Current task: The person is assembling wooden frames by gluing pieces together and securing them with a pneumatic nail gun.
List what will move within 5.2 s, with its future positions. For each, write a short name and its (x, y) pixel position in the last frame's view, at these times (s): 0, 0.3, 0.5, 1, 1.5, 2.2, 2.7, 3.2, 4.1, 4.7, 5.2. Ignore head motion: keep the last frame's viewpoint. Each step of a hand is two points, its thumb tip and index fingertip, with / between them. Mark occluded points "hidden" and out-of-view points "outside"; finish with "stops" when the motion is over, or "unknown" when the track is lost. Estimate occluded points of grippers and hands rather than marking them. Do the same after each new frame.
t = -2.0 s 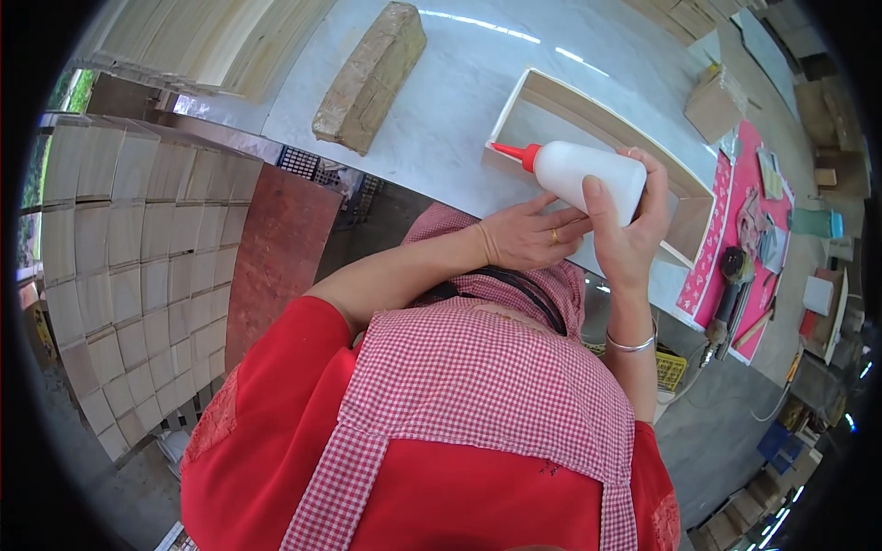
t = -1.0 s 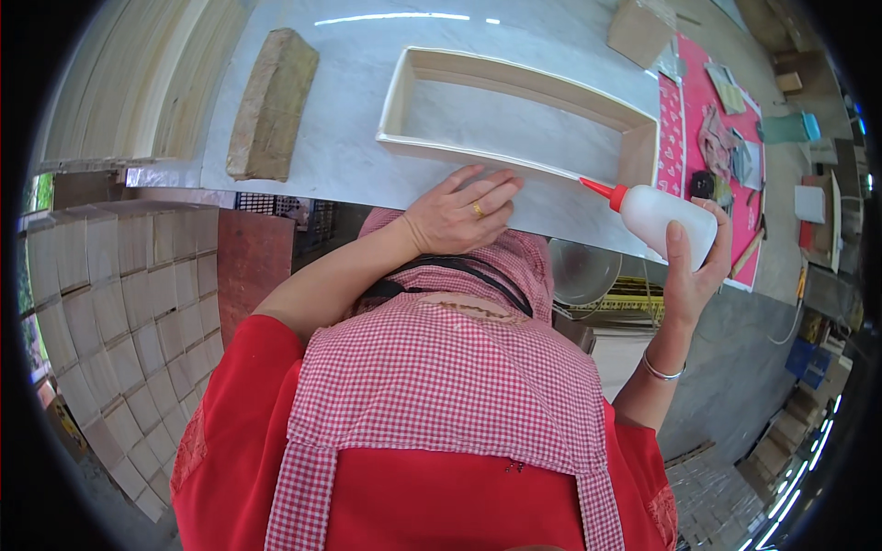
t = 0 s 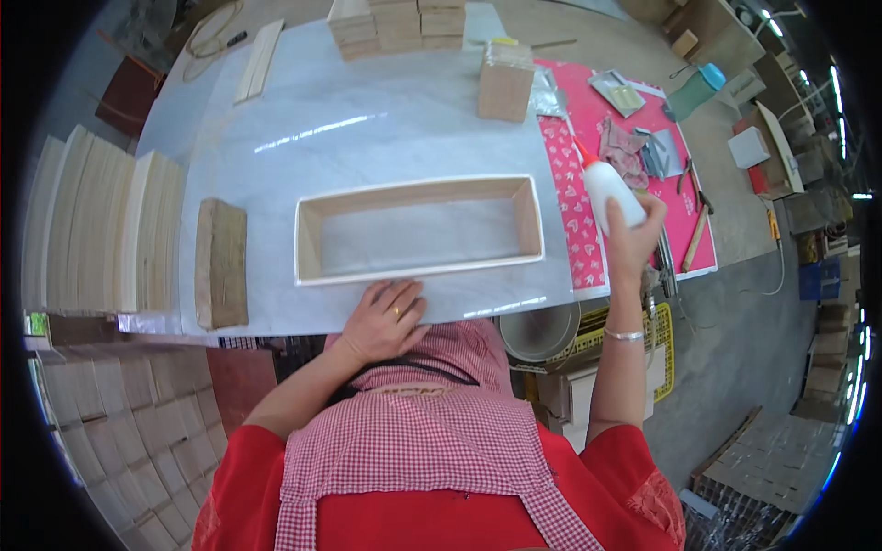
white glue bottle with red nozzle: (611, 191) (572, 139) stops
thin plywood base panel: hidden hidden hidden (633, 379) (621, 379) (710, 314) (360, 228) (375, 231) (407, 225) (424, 225) (423, 224)
left hand: (422, 328)/(420, 303) (420, 327)/(419, 301) (406, 327)/(405, 302) (397, 311)/(396, 286) (395, 302)/(398, 278) (410, 316)/(405, 305) (307, 286)/(292, 275) (318, 280)/(305, 269) (304, 282)/(295, 278) (300, 284)/(289, 278) (295, 283)/(288, 275)
right hand: (615, 198)/(637, 198) (568, 133)/(592, 136) (605, 147)/(617, 140) (705, 275)/(706, 270) (598, 360)/(612, 397) (672, 336)/(700, 336) (501, 248)/(446, 151) (495, 245)/(440, 158) (478, 252)/(435, 176) (556, 259)/(561, 252) (547, 259)/(555, 256)

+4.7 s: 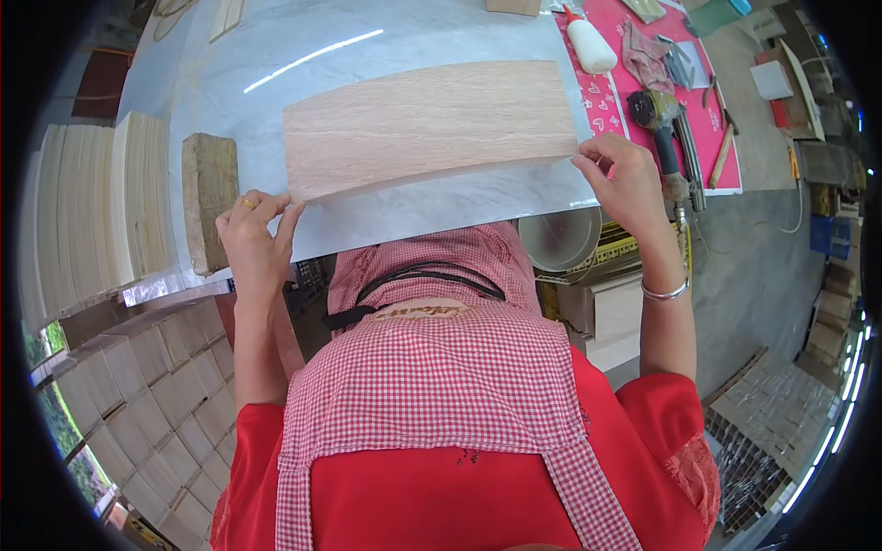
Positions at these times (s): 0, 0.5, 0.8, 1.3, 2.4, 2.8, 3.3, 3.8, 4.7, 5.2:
rectangular wooden box frame: (434, 175) (434, 175) (434, 175) (434, 175) (471, 164) (440, 165) (425, 168) (431, 168) (385, 178) (384, 180)
thin plywood base panel: (433, 124) (431, 124) (430, 124) (420, 127) (409, 123) (412, 128) (384, 128) (388, 127) (311, 149) (320, 158)
yellow pneumatic nail gun: (663, 135) (663, 135) (663, 135) (659, 117) (663, 168) (646, 170) (552, 154) (547, 157) (380, 160) (412, 155)
left hand: (298, 207)/(285, 203) (293, 207)/(284, 200) (292, 211)/(281, 203) (495, 158)/(477, 91) (513, 152)/(502, 90) (395, 163)/(373, 70) (339, 183)/(321, 121) (342, 184)/(326, 128) (314, 192)/(306, 142) (309, 199)/(304, 144)
right hand: (581, 160)/(587, 152) (572, 159)/(580, 156) (571, 161)/(580, 155) (656, 145)/(675, 122) (642, 203)/(653, 198) (620, 208)/(635, 199) (533, 203)/(555, 189) (526, 206)/(553, 202) (371, 213)/(414, 205) (403, 214)/(445, 213)

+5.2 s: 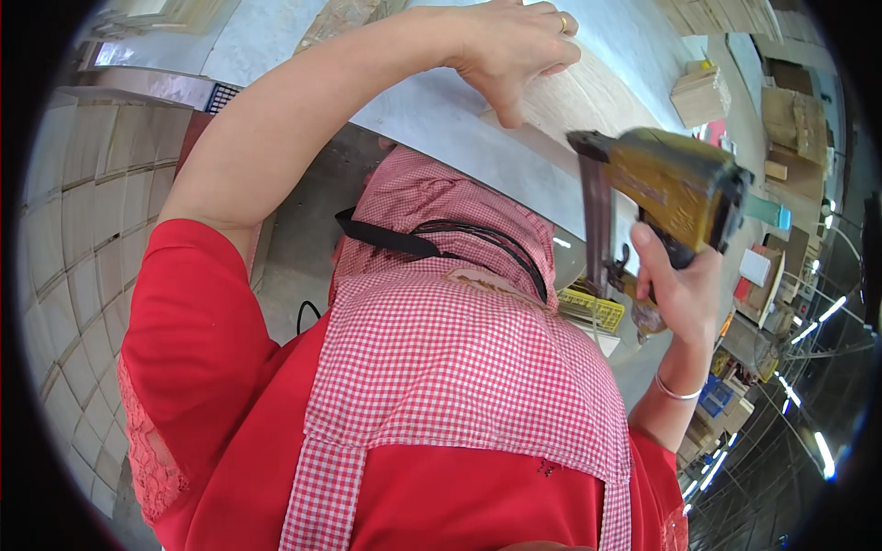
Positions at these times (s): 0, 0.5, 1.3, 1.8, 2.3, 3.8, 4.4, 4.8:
rectangular wooden box frame: (558, 152) (517, 68) (526, 79) (528, 88) (531, 91) (594, 181) (602, 190) (602, 192)
thin plywood base panel: (590, 110) (530, 51) (575, 72) (579, 84) (581, 86) (624, 141) (599, 132) (595, 132)
yellow pneumatic nail gun: (664, 196) (677, 254) (678, 247) (680, 230) (700, 220) (717, 268) (707, 272) (705, 276)
left hand: (508, 111)/(542, 64) (468, 189)/(423, 71) outside outside outside (539, 136)/(518, 87) (587, 169)/(612, 130) (589, 168)/(615, 131)
right hand: (630, 223)/(634, 238) (648, 278)/(658, 269) (653, 274)/(664, 261) (658, 257)/(668, 238) (679, 243)/(688, 226) (699, 274)/(695, 284) (690, 281)/(689, 284) (680, 285)/(681, 287)

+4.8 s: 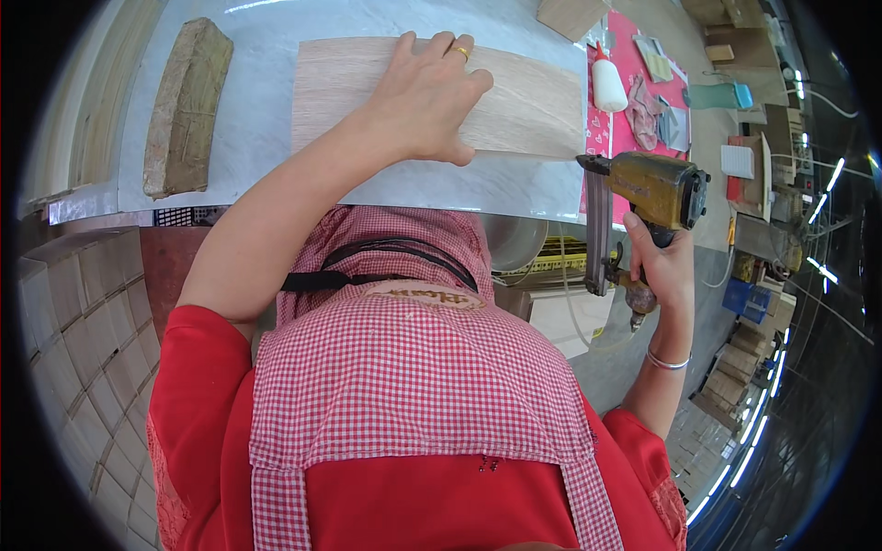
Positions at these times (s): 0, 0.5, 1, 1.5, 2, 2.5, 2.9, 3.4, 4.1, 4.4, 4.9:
rectangular wooden box frame: (480, 156) (448, 146) (415, 137) (381, 128) (392, 129) (383, 119) (399, 114) (395, 113) (390, 113) (416, 86) (326, 76)
thin plywood base panel: (444, 99) (473, 102) (466, 100) (462, 90) (466, 85) (460, 80) (449, 68) (452, 74) (455, 83) (398, 86) (321, 99)
yellow pneumatic nail gun: (653, 197) (619, 184) (617, 185) (576, 185) (533, 173) (545, 173) (515, 102) (522, 92) (592, 100) (696, 175) (636, 177)
left hand: (454, 138)/(466, 86) (495, 145)/(502, 92) (490, 154)/(502, 80) (392, 163)/(400, 61) (407, 160)/(407, 60) (405, 171)/(364, 52) (408, 166)/(370, 57) unknown
right hand: (623, 220)/(631, 220) (592, 217)/(602, 214) (586, 209)/(592, 220) (538, 223)/(549, 210) (489, 218)/(508, 198) (488, 223)/(507, 201) (466, 150)/(489, 149) (459, 143)/(487, 142) (532, 137)/(546, 138) (673, 188)/(676, 190) (624, 194)/(648, 184)

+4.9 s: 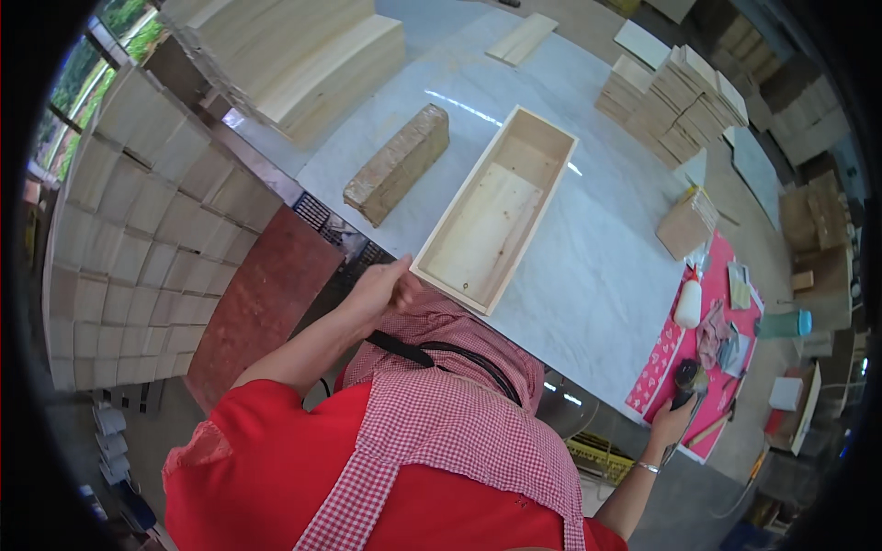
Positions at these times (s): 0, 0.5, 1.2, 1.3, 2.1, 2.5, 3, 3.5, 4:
rectangular wooden box frame: (496, 209) (507, 200) hidden hidden (115, 69) hidden hidden hidden hidden
thin plywood base panel: (485, 223) (502, 216) hidden hidden hidden hidden hidden hidden hidden
small square wooden end piece: hidden hidden hidden hidden hidden hidden (675, 219) (691, 233) (648, 319)
left hand: (406, 255)/(416, 290) (455, 226)/(449, 223) (81, 95)/(82, 100) (77, 88)/(78, 94) (88, 81)/(87, 90) (139, 79)/(136, 44) unknown
right hand: (670, 400)/(695, 396) (636, 344)/(654, 338) (582, 300)/(594, 287) (582, 301)/(593, 289) (588, 307)/(590, 305) (568, 320)/(578, 304) (661, 223)/(695, 247) (682, 229)/(719, 250) (623, 314)/(669, 326)

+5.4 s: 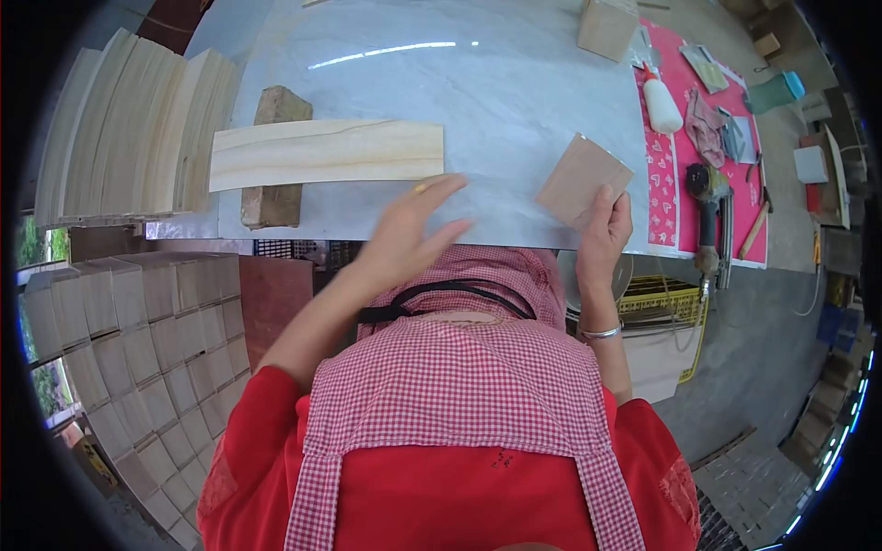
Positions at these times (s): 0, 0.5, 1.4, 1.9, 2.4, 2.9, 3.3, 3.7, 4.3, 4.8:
long pale wooden plank: (328, 152) (328, 152) (346, 167) (358, 159) stops
small square wooden end piece: (583, 183) (502, 159) (484, 164) (478, 159) (477, 162) (475, 162) (478, 164) (479, 162) (483, 168) (485, 161)
left hand: (466, 229)/(462, 180) (500, 144)/(534, 141) (457, 196)/(454, 111) (463, 197)/(474, 113) (462, 200)/(473, 117) stops
right hand: (603, 189)/(594, 187) (498, 209)/(519, 167) (473, 178)/(491, 141) (460, 186)/(481, 140) (459, 188)/(481, 141) (459, 186)/(481, 142) (459, 201)/(490, 147) (465, 247)/(484, 196) (471, 215)/(501, 146) (489, 273)/(502, 190)

